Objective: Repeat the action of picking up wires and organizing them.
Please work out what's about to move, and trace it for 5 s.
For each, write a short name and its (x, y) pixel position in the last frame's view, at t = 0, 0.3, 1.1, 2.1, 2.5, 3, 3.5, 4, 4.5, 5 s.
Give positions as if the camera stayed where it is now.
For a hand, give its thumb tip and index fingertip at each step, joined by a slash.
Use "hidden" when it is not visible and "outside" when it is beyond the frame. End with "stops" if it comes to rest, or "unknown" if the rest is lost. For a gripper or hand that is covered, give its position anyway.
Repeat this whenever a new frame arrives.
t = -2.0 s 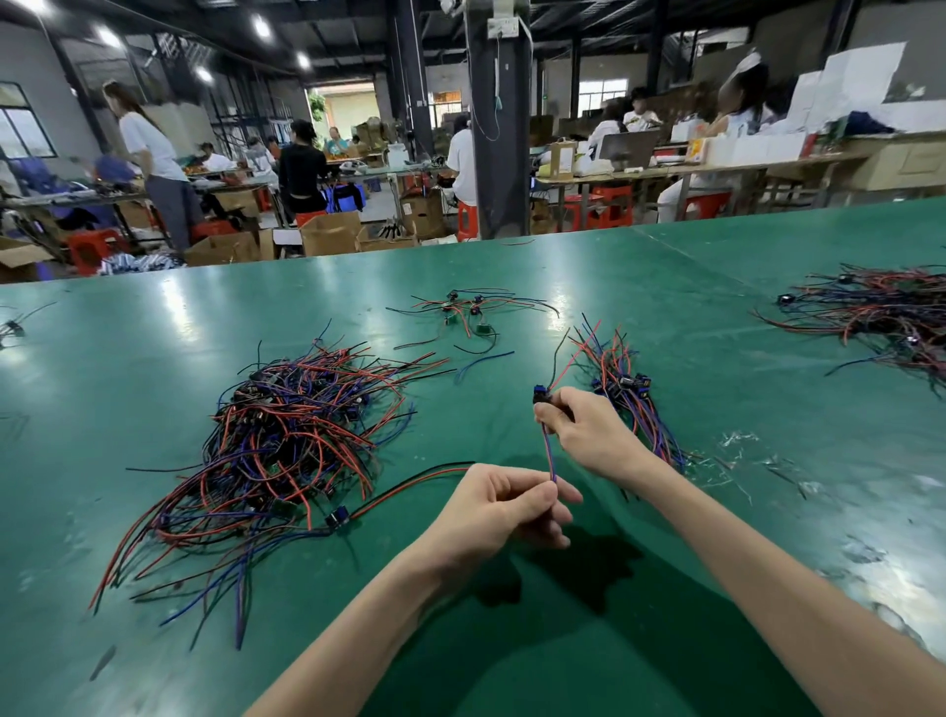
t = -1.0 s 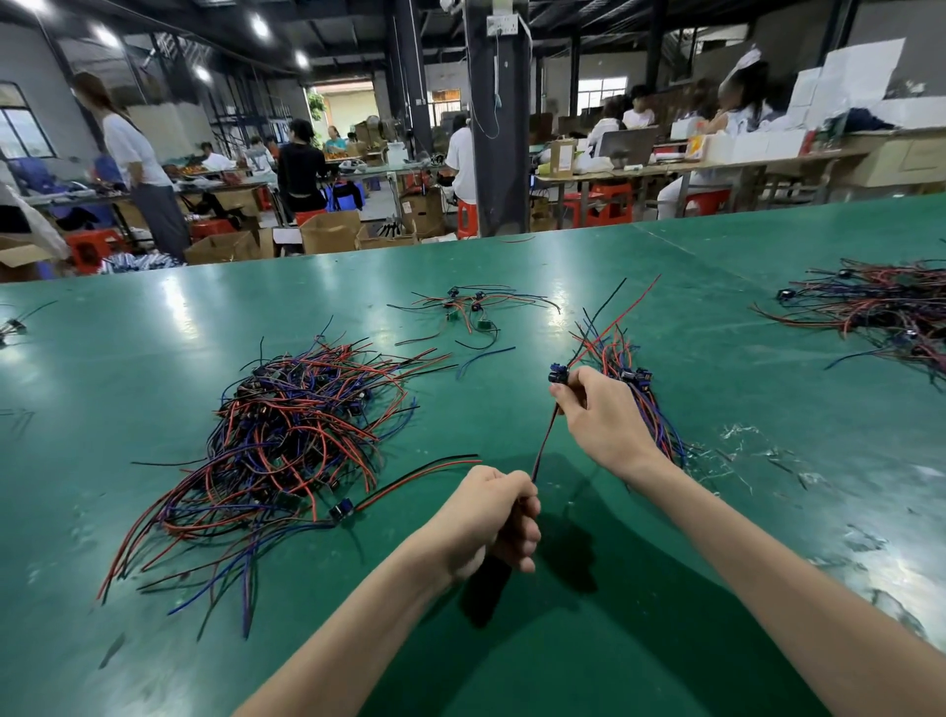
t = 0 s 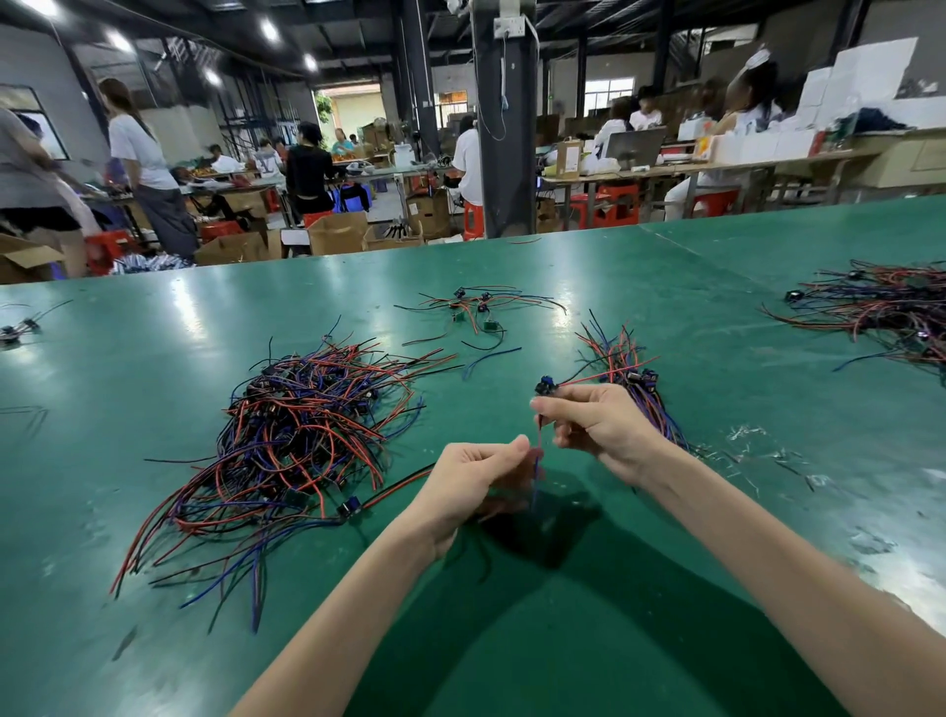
red, black and blue wire harness with small connector: (545, 387) (518, 412) (527, 412) (564, 394) (576, 373) (573, 356) (578, 359) (576, 361) (635, 354) (633, 375)
left hand: (532, 440)/(548, 462) (527, 449)/(541, 451) (547, 465)/(553, 477) (573, 472)/(584, 486) (546, 473)/(562, 498) (520, 460)/(541, 486) (540, 467)/(572, 491) (552, 465)/(586, 476) (556, 481)/(583, 489) (558, 485)/(581, 488)
right hand: (529, 405)/(536, 409) (503, 434)/(513, 436) (512, 436)/(519, 442) (548, 408)/(559, 422) (561, 385)/(566, 401) (554, 368)/(558, 380) (560, 371)/(562, 380) (557, 372)/(558, 381) (636, 359)/(629, 373) (636, 380)/(639, 385)

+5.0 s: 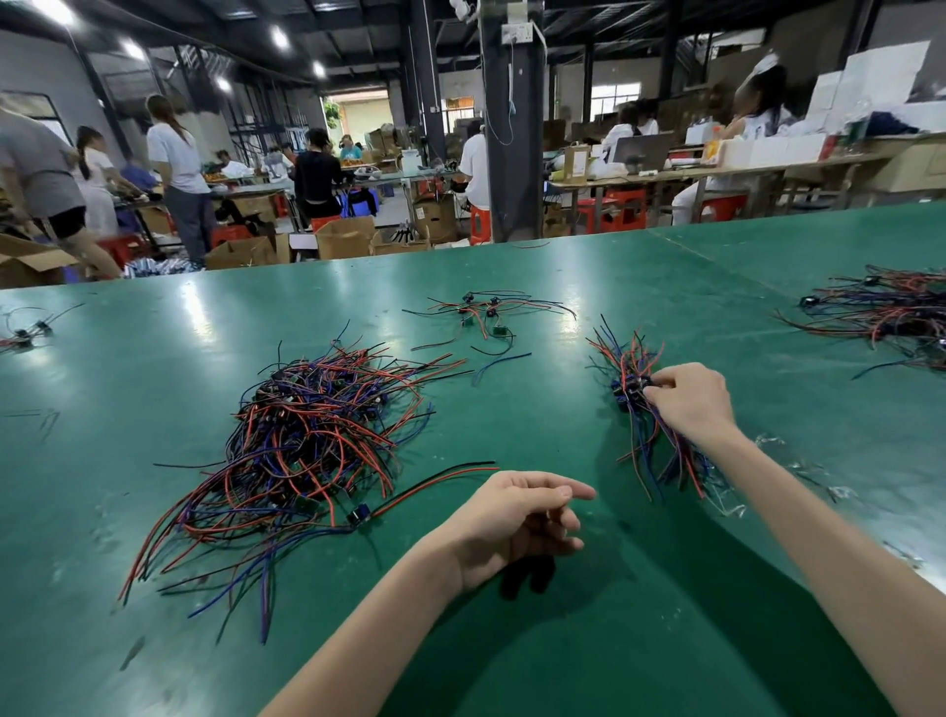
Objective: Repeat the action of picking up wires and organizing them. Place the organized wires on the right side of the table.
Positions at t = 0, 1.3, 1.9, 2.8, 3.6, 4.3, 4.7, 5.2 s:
red, black and blue wire harness with small connector: (359, 514) (433, 481) (453, 474) (503, 457) (512, 459) (520, 464) (521, 468) (520, 472)
left hand: (572, 495)/(596, 499) (429, 466)/(434, 474) (460, 473)/(451, 465) (506, 447)/(513, 437) (515, 435)/(527, 431) (518, 441)/(515, 422) (512, 439)/(516, 428) (515, 432)/(504, 435)
right hand: (649, 388)/(652, 393) (579, 441)/(555, 426) (589, 428)/(571, 414) (559, 407)/(556, 423) (509, 451)/(495, 460) (509, 454)/(504, 464) (511, 453)/(502, 474) (511, 460)/(515, 477)

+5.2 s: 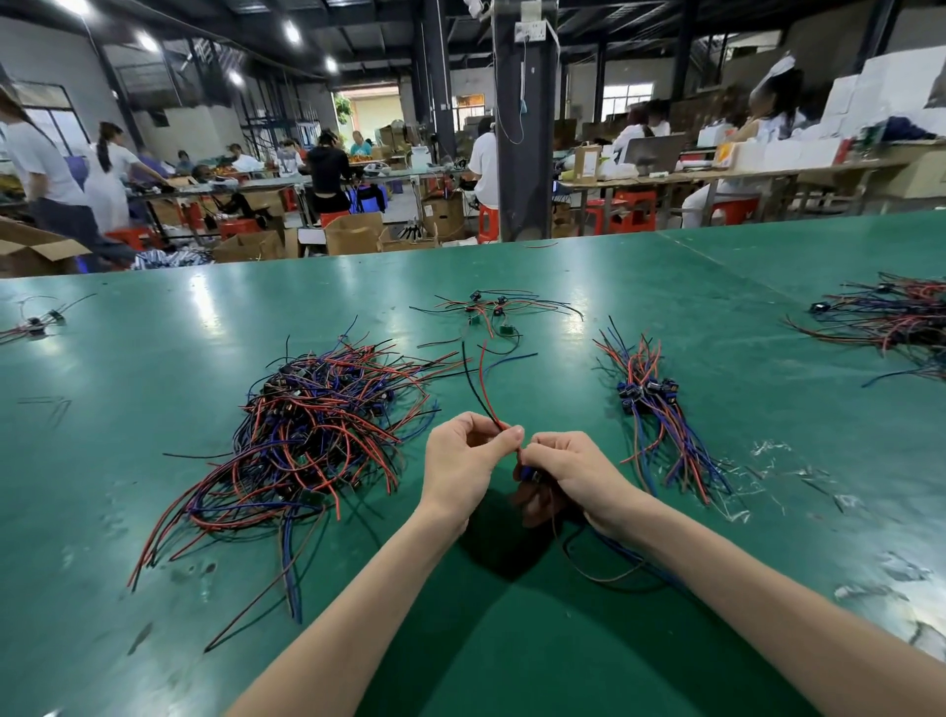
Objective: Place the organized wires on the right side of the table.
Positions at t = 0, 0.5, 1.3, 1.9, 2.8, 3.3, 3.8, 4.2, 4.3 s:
red, black and blue wire harness with small connector: (525, 472) (524, 481) (523, 489) (521, 476) (513, 475) (511, 483) (510, 488) (508, 497) (509, 499)
left hand: (520, 432)/(509, 434) (431, 388)/(425, 404) (423, 390)/(429, 406) (499, 417)/(505, 428) (448, 401)/(455, 411) (419, 397)/(426, 404) (415, 396)/(426, 398) (416, 391)/(429, 396) (418, 389)/(432, 393)
right hand: (515, 459)/(519, 476) (514, 477)/(517, 490) (506, 478)/(513, 493) (507, 461)/(510, 480) (497, 466)/(500, 479) (493, 469)/(498, 487) (492, 474)/(498, 492) (487, 484)/(491, 502) (488, 483)/(489, 503)

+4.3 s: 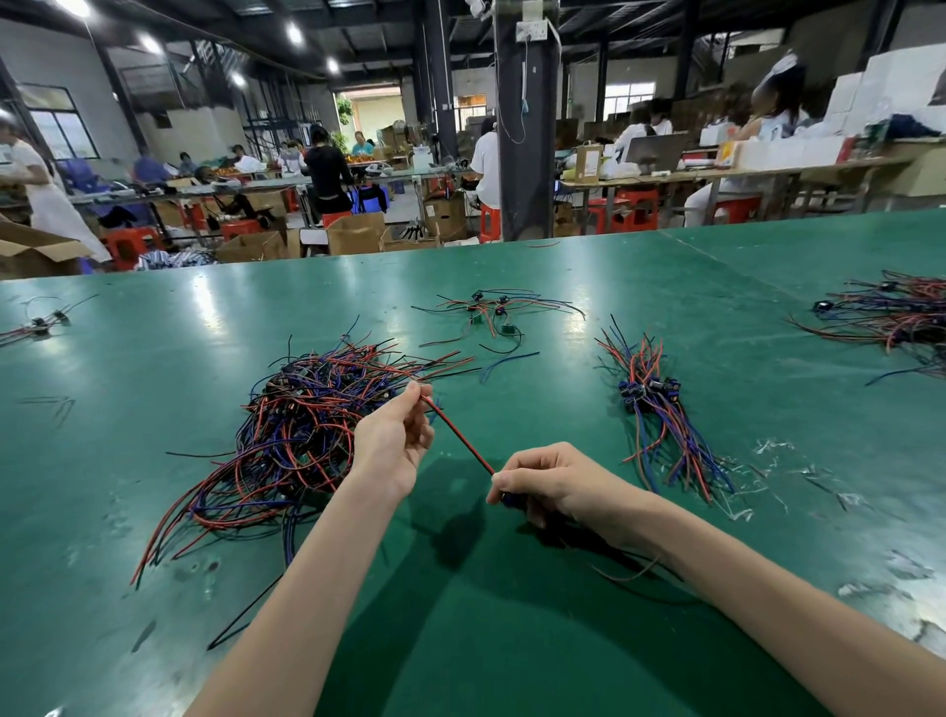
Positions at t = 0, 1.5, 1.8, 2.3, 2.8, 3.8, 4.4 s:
red, black and blue wire harness with small connector: (510, 497) (527, 420) (529, 412) (518, 417) (524, 409) (564, 374) (567, 384)
left hand: (420, 387)/(433, 391) (533, 441)/(550, 440) (540, 445)/(555, 462) (537, 453)/(550, 468) (560, 461)/(574, 472) (526, 489)/(548, 496) (578, 485)/(590, 526)
right hand: (489, 481)/(490, 500) (526, 431)/(514, 444) (530, 427)/(522, 440) (517, 427)/(519, 439) (524, 415)/(525, 434) (559, 381)/(557, 397) (566, 391)/(561, 401)

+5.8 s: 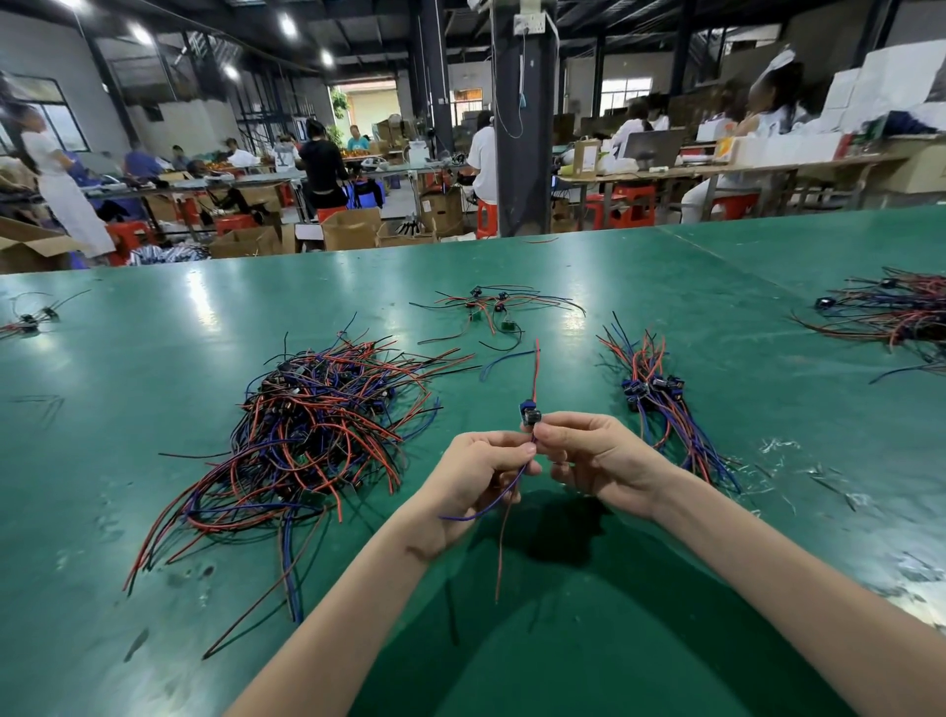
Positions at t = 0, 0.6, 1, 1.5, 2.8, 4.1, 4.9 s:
red, black and blue wire harness with small connector: (531, 412) (532, 413) (530, 412) (539, 411) (584, 393) (579, 397) (598, 353)
left hand: (535, 451)/(546, 447) (542, 445)/(556, 450) (538, 446)/(549, 453) (541, 446)/(550, 457) (592, 482)/(598, 501) (588, 479)/(591, 496) (552, 491)/(556, 507)
right hand: (534, 437)/(524, 431) (535, 437)/(522, 435) (534, 438)/(527, 432) (536, 436)/(524, 432) (570, 408)/(573, 400) (566, 412)/(566, 406) (588, 372)/(584, 365)

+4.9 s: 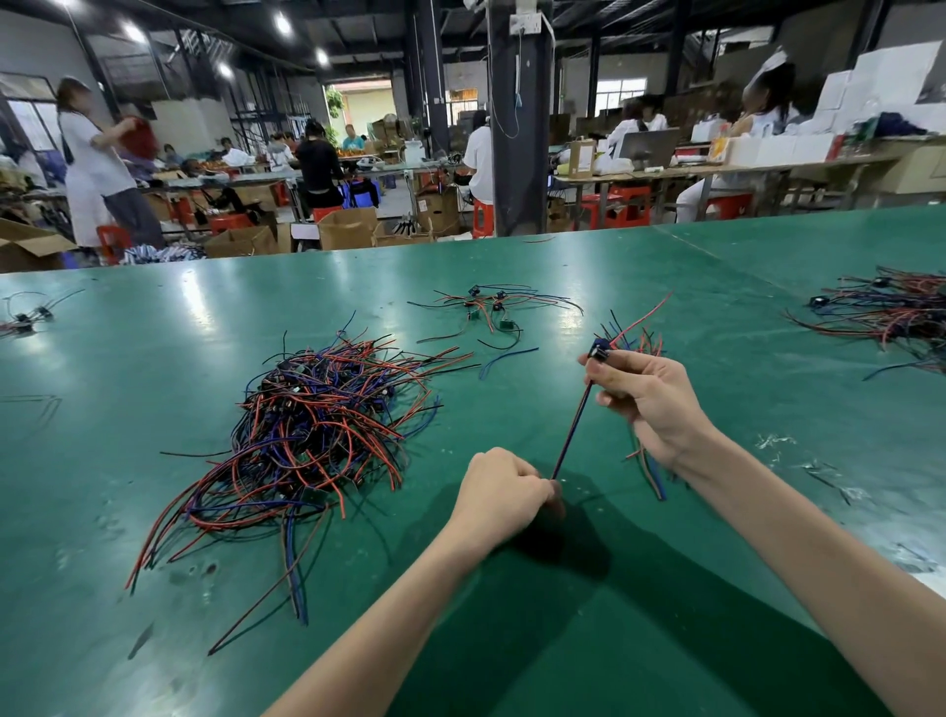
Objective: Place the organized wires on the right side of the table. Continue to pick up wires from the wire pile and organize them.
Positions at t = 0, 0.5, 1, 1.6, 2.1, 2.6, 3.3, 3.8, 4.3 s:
red, black and blue wire harness with small connector: (599, 350) (620, 332) (653, 357) hidden hidden hidden hidden hidden hidden
red, black and blue wire harness with small connector: hidden hidden hidden hidden hidden (284, 384) (289, 376) (243, 413) hidden
left hand: (553, 488)/(557, 503) (589, 479)/(591, 482) (586, 483)/(597, 491) (546, 455)/(545, 463) (389, 437)/(382, 417) (307, 418)/(302, 376) (302, 350)/(296, 340) (280, 432)/(259, 404) (175, 359)/(159, 333)
right hand: (588, 369)/(584, 362) (605, 348)/(600, 344) (652, 365)/(660, 354) (586, 414)/(587, 415) (538, 443)/(542, 443) (533, 442)/(535, 443) stops

